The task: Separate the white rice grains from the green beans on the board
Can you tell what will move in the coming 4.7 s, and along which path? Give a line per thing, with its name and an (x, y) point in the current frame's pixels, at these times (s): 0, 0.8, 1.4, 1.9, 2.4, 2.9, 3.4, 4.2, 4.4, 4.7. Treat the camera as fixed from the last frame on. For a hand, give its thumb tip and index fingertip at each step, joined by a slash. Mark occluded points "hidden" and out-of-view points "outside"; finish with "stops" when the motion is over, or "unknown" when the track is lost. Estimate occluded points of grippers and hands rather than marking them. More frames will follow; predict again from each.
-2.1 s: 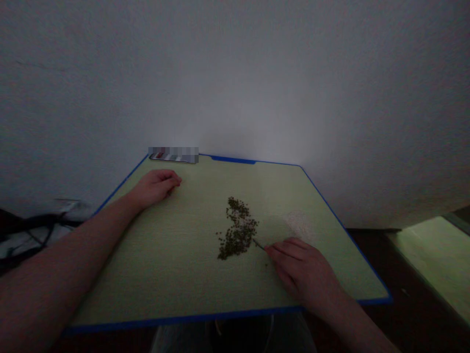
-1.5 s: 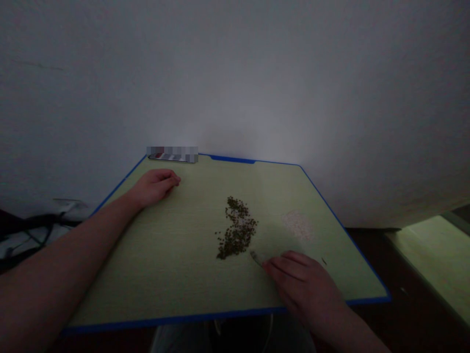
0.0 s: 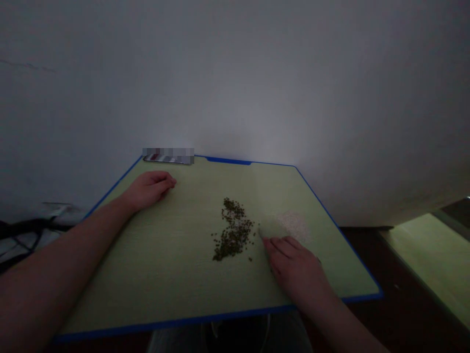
clear plastic protractor: (264, 240) (265, 228) (262, 246) (271, 234) (263, 241) (265, 233) (261, 244) (256, 253) (256, 261) (256, 265)
right hand: (274, 252)/(263, 242) (275, 239)/(263, 231) (277, 255)/(265, 249) (280, 247)/(270, 239) (278, 253)/(266, 244) (275, 245)/(264, 236) (276, 253)/(263, 247) (274, 262)/(256, 259) (273, 268)/(255, 265) (272, 276)/(254, 270)

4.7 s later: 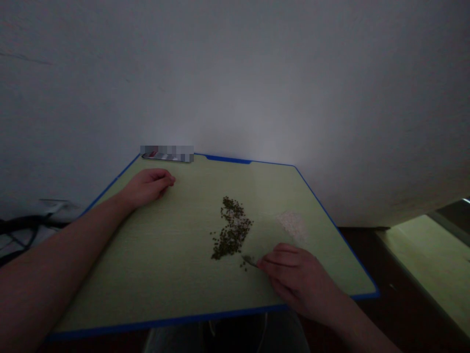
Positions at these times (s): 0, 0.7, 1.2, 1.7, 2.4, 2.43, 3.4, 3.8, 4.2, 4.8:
clear plastic protractor: (254, 264) (258, 264) (234, 274) (236, 294) (236, 235) (231, 232) (205, 251) (214, 265) (233, 248) (244, 258)
pile of green beans: (232, 231) (232, 231) (232, 231) (232, 231) (232, 231) (232, 231) (226, 253) (231, 253) (234, 251) (236, 242)
right hand: (270, 274)/(252, 269) (271, 260)/(259, 258) (248, 267)/(232, 268) (251, 285)/(233, 285) (249, 239)/(241, 229) (246, 237)/(237, 227) (214, 236)/(199, 239) (225, 252)/(208, 254) (249, 238)/(232, 237) (269, 261)/(245, 253)

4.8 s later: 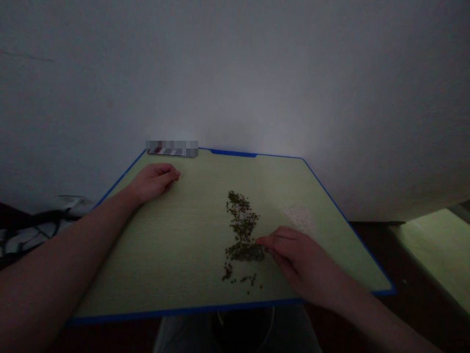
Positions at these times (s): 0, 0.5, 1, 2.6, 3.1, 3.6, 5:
clear plastic protractor: (251, 251) (264, 274) (256, 287) (249, 302) (248, 312) hidden (280, 289)
right hand: (277, 254)/(252, 246) (296, 280)/(268, 267) (285, 287)/(256, 279) (283, 307)/(258, 297) (281, 324)/(260, 313) unknown

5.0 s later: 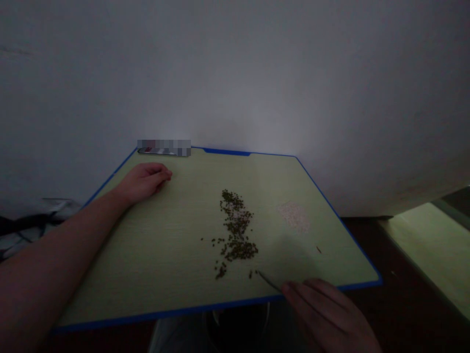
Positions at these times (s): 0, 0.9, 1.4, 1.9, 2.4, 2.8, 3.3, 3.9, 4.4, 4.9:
clear plastic protractor: (272, 285) (271, 293) (264, 281) (258, 276) (250, 278) (264, 268) (261, 279) (255, 276) (246, 278) (232, 280)
right hand: (305, 308)/(284, 293) (303, 309)/(281, 301) (292, 301)/(274, 288) (280, 298)/(264, 283) (270, 302)/(254, 287) (285, 291)/(268, 278) (283, 297)/(267, 283) (279, 298)/(263, 284) (269, 297)/(252, 286) (255, 302)/(239, 289)

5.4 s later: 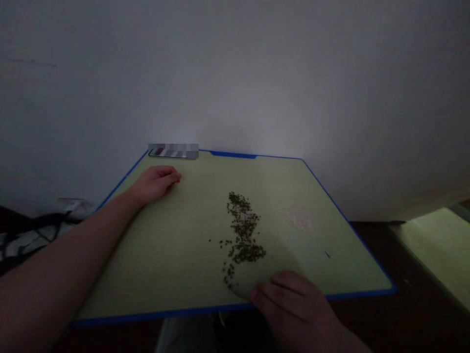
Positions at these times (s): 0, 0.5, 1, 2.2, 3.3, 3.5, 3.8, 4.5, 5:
clear plastic protractor: (245, 291) (236, 281) (237, 293) (253, 280) (259, 294) (256, 297) (241, 272) (254, 282) (254, 278)
right hand: (266, 303)/(250, 293) (256, 298)/(242, 289) (252, 305)/(240, 297) (283, 283)/(256, 275) (278, 284)/(261, 283) (287, 303)/(268, 293) (263, 296)/(242, 278) (280, 304)/(260, 291) (283, 290)/(260, 281)

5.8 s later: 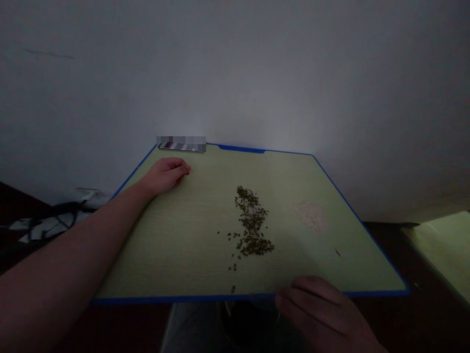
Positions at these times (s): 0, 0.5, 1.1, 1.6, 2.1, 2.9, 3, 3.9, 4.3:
clear plastic protractor: (267, 302) (247, 293) (232, 314) (267, 281) (261, 283) (252, 286) (244, 282) (259, 277) (276, 277)
right hand: (300, 315)/(273, 301) (276, 307)/(258, 297) (259, 329)/(243, 322) (289, 320)/(267, 303) unknown

